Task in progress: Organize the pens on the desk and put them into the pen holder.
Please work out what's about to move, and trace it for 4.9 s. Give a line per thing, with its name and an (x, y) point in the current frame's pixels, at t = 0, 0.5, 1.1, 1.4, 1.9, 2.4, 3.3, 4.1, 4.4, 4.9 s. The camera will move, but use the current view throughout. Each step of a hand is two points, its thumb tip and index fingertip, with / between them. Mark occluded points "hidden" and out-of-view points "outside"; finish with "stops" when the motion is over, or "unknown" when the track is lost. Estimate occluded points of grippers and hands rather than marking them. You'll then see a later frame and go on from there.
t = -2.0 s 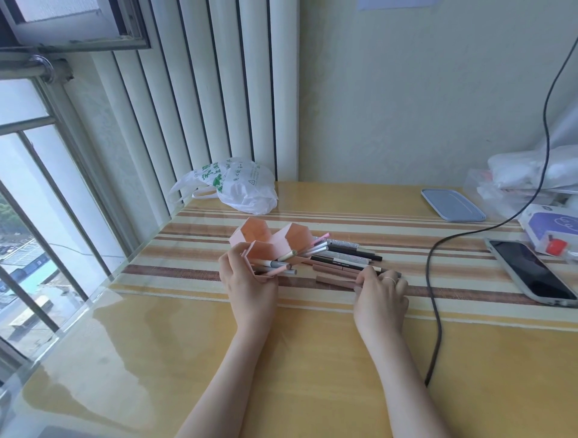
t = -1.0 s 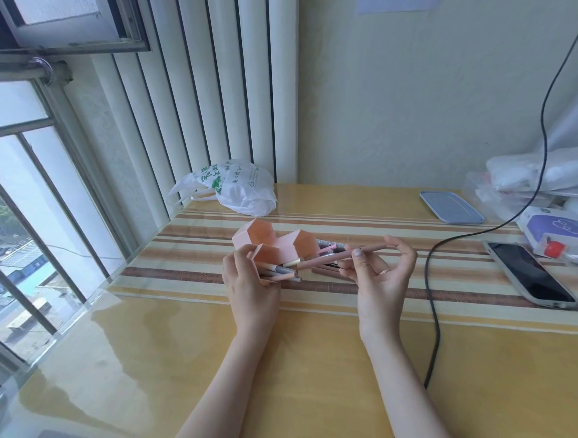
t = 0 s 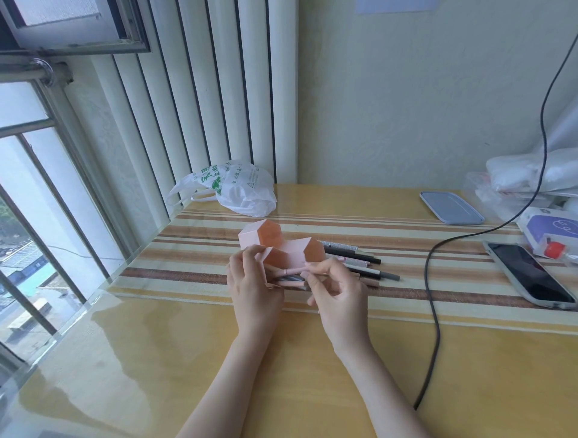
pink pen: (293, 271) (285, 276) (281, 273) (281, 273) (281, 273) (289, 280) (287, 277) stops
pink pen: hidden hidden (336, 276) (340, 275) (351, 252) (315, 262) hidden hidden hidden hidden
pink pen: (336, 271) (336, 271) (336, 271) (336, 271) (336, 271) (336, 271) (336, 271) (335, 276) (354, 245) (312, 256)
right hand: (306, 270)/(308, 273) (336, 259)/(332, 247) (359, 280)/(359, 274) (356, 276)/(360, 278) (377, 250)/(392, 242) (325, 263)/(328, 268) (360, 287)/(364, 249) (353, 280)/(350, 278) (375, 257)/(373, 253) (347, 255)/(352, 252)

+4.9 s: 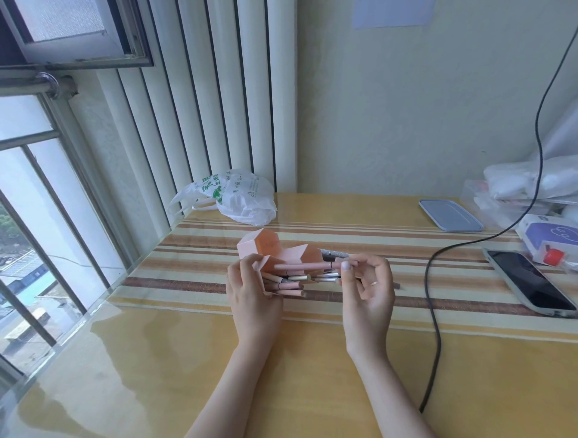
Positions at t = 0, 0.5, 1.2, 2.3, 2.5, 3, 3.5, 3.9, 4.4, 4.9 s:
pink pen: (312, 266) (306, 272) (285, 289) (282, 287) (281, 286) (281, 287) (283, 288) (286, 292) (281, 287) (283, 288)
black pen with white lettering: (348, 278) (348, 278) (348, 278) (355, 272) (363, 265) (368, 262) (359, 267) (339, 265) (315, 275) (317, 276)
left hand: (265, 299)/(262, 257) (265, 299)/(264, 258) (279, 288)/(263, 256) (279, 286)/(260, 257) (280, 285)/(259, 257) (279, 286)/(260, 257) (280, 287)/(262, 257) (282, 289)/(267, 257) (277, 285)/(259, 256) (276, 288)/(260, 256)
right hand: (346, 264)/(352, 260) (332, 266)/(336, 266) (345, 268)/(341, 259) (364, 269)/(367, 264) (381, 264)/(398, 255) (389, 265)/(407, 256) (386, 257)/(399, 257) (355, 260)/(369, 252) (375, 269)/(374, 253) (375, 287)/(366, 279)

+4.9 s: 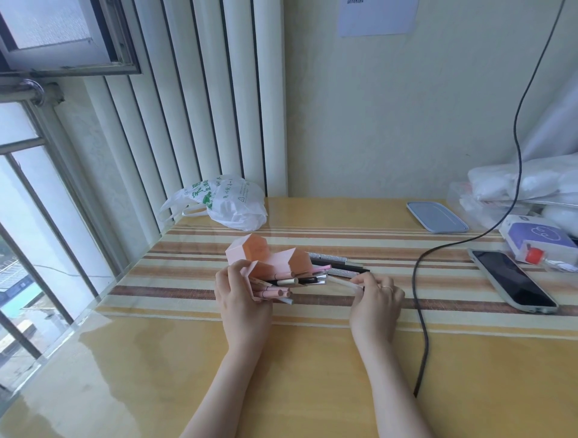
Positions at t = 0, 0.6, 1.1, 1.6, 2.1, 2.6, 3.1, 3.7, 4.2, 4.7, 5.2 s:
black pen with white lettering: (306, 280) (306, 281) (306, 281) (307, 281) (302, 279) (298, 272) (297, 272) (295, 270) (295, 270) hidden hidden
white pen with gray cap: (345, 284) (335, 256) (327, 268) (317, 271) (271, 282) (264, 279) (262, 279) (258, 278) (259, 278) (273, 284) (285, 288)
white patterned pen: (341, 273) (341, 273) (341, 273) (341, 273) (341, 273) (341, 273) (321, 283) (331, 269) (327, 264) (334, 255) (289, 272)
right hand: (364, 289)/(355, 282) (355, 262)/(358, 257) (346, 263)/(352, 263) (337, 263)/(358, 256) (316, 267)/(304, 264) (343, 281)/(343, 274) (343, 285)/(338, 277) (335, 264)/(336, 260) (323, 268)/(329, 261) (347, 252)/(362, 232) (309, 263)/(304, 257)

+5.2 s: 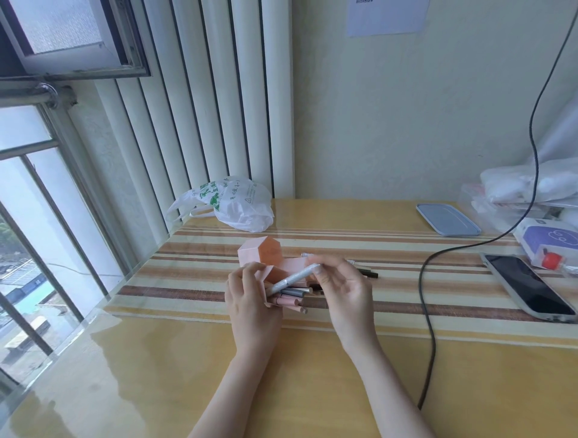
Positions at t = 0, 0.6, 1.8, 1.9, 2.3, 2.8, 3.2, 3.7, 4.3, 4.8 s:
white patterned pen: (294, 279) (273, 292) (255, 284) stops
thin pink and white pen: hidden (359, 276) (326, 277) (324, 275) (357, 252) (360, 249) (324, 259) (314, 262) stops
black pen: (364, 273) (364, 273) (364, 273) (364, 273) (364, 273) (364, 273) (364, 273) (364, 273) (364, 273) (341, 278)
left hand: (268, 301)/(267, 266) (271, 298)/(257, 264) (275, 287)/(255, 265) stops
right hand: (316, 266)/(310, 260) (309, 272)/(294, 270) (348, 274)/(348, 280) (344, 270)/(346, 274) (383, 248)/(396, 235) (394, 244)/(414, 240) (337, 257)/(339, 251) (342, 255)/(327, 249) (364, 282)/(367, 261) (369, 282)/(366, 280)

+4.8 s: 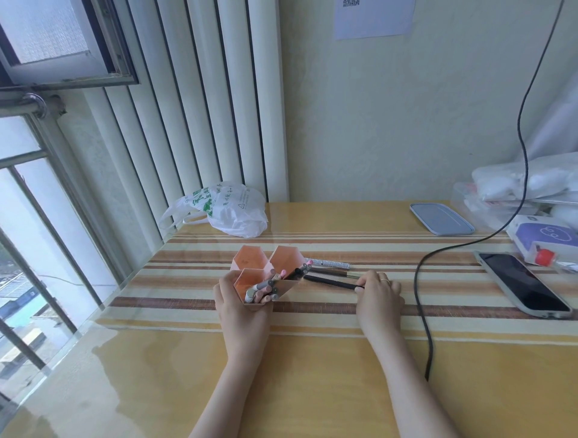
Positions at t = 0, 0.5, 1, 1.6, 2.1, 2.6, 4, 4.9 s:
black pen with white lettering: (294, 275) (293, 275) (307, 284) (308, 284) (309, 285) (301, 279) hidden (317, 291)
white patterned pen: (252, 294) (252, 294) (262, 299) (260, 301) (262, 302) (256, 298) (269, 305) (270, 305)
thin pink and white pen: (305, 267) hidden hidden hidden (319, 274) (304, 271) hidden (330, 282)
black pen: (334, 283) (335, 264) (322, 256) (265, 286) (268, 291) (262, 288) (282, 294) (277, 296)
brown pen with gold cap: (334, 273) (334, 273) (334, 273) (334, 273) (334, 273) (332, 283) (301, 272) (271, 293)
left hand: (269, 294)/(246, 272) (270, 294)/(246, 271) (273, 299)/(254, 271) (273, 300)/(253, 273) (275, 300)/(256, 272) (272, 298)/(250, 272) (279, 305)/(259, 272) (277, 308)/(259, 272)
right hand: (364, 285)/(361, 283) (356, 259)/(361, 248) (348, 242)/(361, 224) (289, 275)/(281, 271) (351, 265)/(338, 249) (349, 282)/(353, 282) (313, 259)/(331, 241) (365, 253)/(364, 231)

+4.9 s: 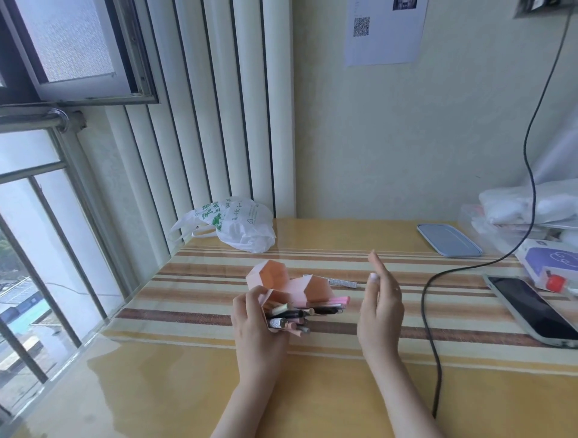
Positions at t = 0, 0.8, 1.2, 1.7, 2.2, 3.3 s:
black pen with white lettering: (325, 310) (316, 303) (309, 295) (308, 295) (305, 296) (309, 283)
white patterned pen: (277, 322) (269, 319) (263, 316) (262, 316) (262, 316) hidden
thin pink and white pen: (338, 301) (329, 292) (321, 283) (322, 281) hidden (319, 270)
black pen: (289, 314) (279, 310) (273, 305) (273, 305) (273, 305) hidden
brown pen with gold cap: (279, 310) (271, 302) (260, 303) (260, 304) (262, 304) hidden
white patterned pen: (342, 284) (338, 286) (327, 286) (339, 263) (306, 265) hidden
left hand: (284, 326)/(268, 288) (282, 318)/(263, 288) (276, 316)/(255, 288) (277, 315)/(256, 287) (280, 314)/(258, 288) (290, 312)/(270, 296)
right hand: (374, 273)/(373, 252) (342, 288)/(341, 284) (325, 282)/(324, 270) (342, 262)/(349, 255) (315, 262)/(329, 240) (346, 255)/(334, 241)

